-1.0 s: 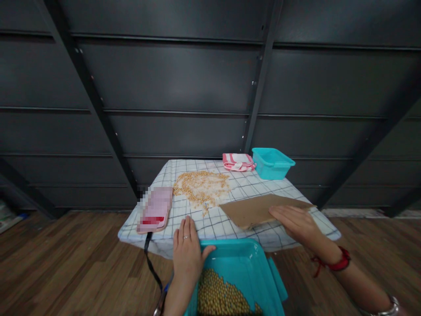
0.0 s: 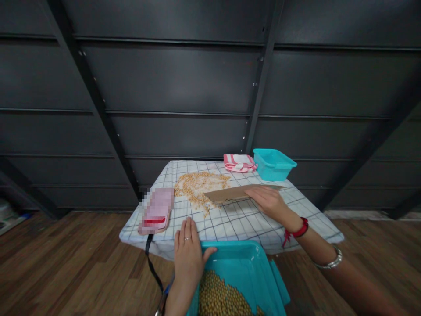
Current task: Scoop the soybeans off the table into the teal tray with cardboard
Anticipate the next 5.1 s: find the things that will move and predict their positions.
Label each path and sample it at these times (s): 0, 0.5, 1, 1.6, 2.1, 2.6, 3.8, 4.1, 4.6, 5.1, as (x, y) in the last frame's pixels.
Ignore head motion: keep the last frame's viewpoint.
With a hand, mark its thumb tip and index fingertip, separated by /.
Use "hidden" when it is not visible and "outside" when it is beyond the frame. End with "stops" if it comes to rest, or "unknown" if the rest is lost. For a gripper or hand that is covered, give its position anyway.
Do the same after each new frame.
brown cardboard sheet: (240, 192) (233, 199) (236, 198) (237, 198) (242, 206) (249, 211) (264, 209) (258, 221) (252, 221) (249, 216)
right hand: (257, 194)/(244, 194) (254, 200)/(240, 201) (252, 199)/(238, 199) (255, 201)/(243, 201) (264, 208)/(250, 207) (275, 213)/(259, 213) (289, 218)/(269, 213) (285, 227)/(267, 224) (278, 229)/(261, 225) (273, 222)/(256, 220)

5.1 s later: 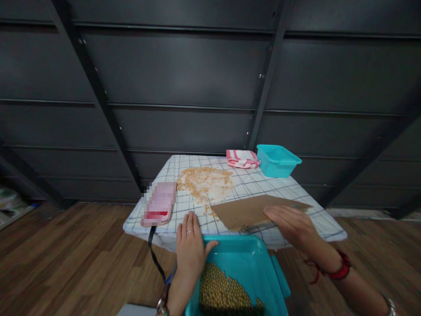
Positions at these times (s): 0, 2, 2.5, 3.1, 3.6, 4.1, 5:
brown cardboard sheet: (255, 212) (269, 226) (273, 226) (265, 224) (257, 205) (256, 217) (266, 225)
right hand: (281, 218)/(263, 215) (306, 236)/(286, 228) (310, 236)/(289, 225) (296, 230)/(277, 226) (284, 208)/(266, 207) (285, 219)/(267, 216) (301, 232)/(283, 224)

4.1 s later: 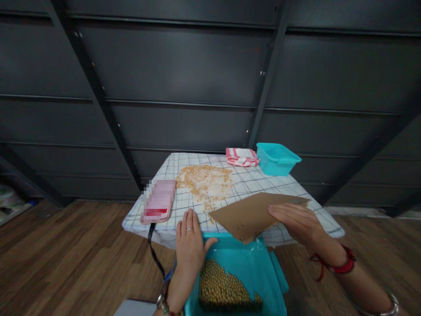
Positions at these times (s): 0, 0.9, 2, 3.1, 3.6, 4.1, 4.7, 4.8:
brown cardboard sheet: (255, 215) (265, 223) (263, 222) (265, 225) (263, 218) (270, 233) (259, 222) (254, 217)
right hand: (284, 217)/(267, 214) (300, 230)/(282, 222) (293, 229)/(276, 222) (299, 233)/(280, 225) (294, 227)/(275, 221) (307, 240)/(287, 232) (287, 230)/(271, 226) (279, 225)/(265, 222)

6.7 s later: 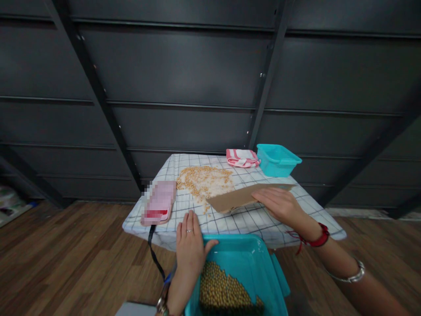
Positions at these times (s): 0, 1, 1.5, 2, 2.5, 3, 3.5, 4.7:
brown cardboard sheet: (245, 197) (242, 193) (250, 205) (250, 208) (245, 203) (245, 203) (253, 207) (264, 206)
right hand: (264, 198)/(251, 198) (262, 196)/(247, 195) (274, 207)/(257, 204) (275, 213)/(260, 212) (267, 206)/(252, 204) (268, 206)/(254, 204) (281, 211)/(264, 209) (291, 213)/(271, 209)

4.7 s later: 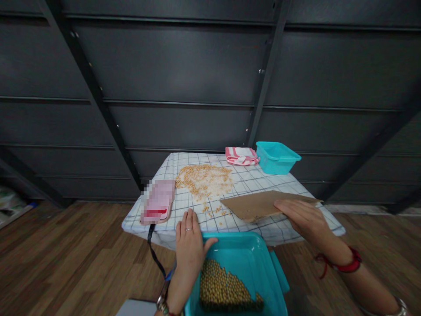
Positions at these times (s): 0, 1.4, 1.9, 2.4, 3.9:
brown cardboard sheet: (264, 205) (265, 214) (267, 234) hidden (260, 217)
right hand: (291, 210)/(272, 207) (293, 222)/(278, 218) (302, 245)/(282, 238) unknown

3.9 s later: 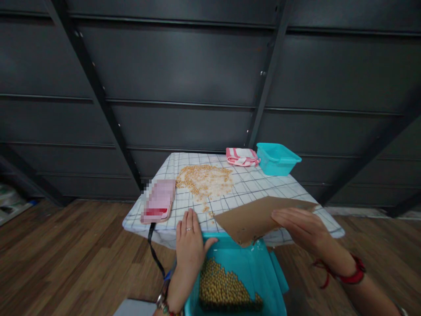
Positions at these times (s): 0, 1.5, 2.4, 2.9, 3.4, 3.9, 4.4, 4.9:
brown cardboard sheet: (260, 219) (265, 225) (253, 213) (255, 220) (260, 226) (253, 223) (256, 222) (255, 227)
left hand: (216, 236)/(195, 212) (214, 232)/(195, 212) (218, 237)/(195, 213) (212, 231)/(196, 213) (211, 232)/(197, 211) (209, 232)/(196, 212) (210, 231)/(196, 212) (207, 233)/(197, 212)
right hand: (288, 222)/(273, 220) (300, 230)/(284, 225) (279, 215)/(264, 215) (282, 224)/(266, 222) (292, 228)/(273, 224) (281, 225)/(265, 223) (290, 225)/(271, 220) (285, 229)/(268, 226)

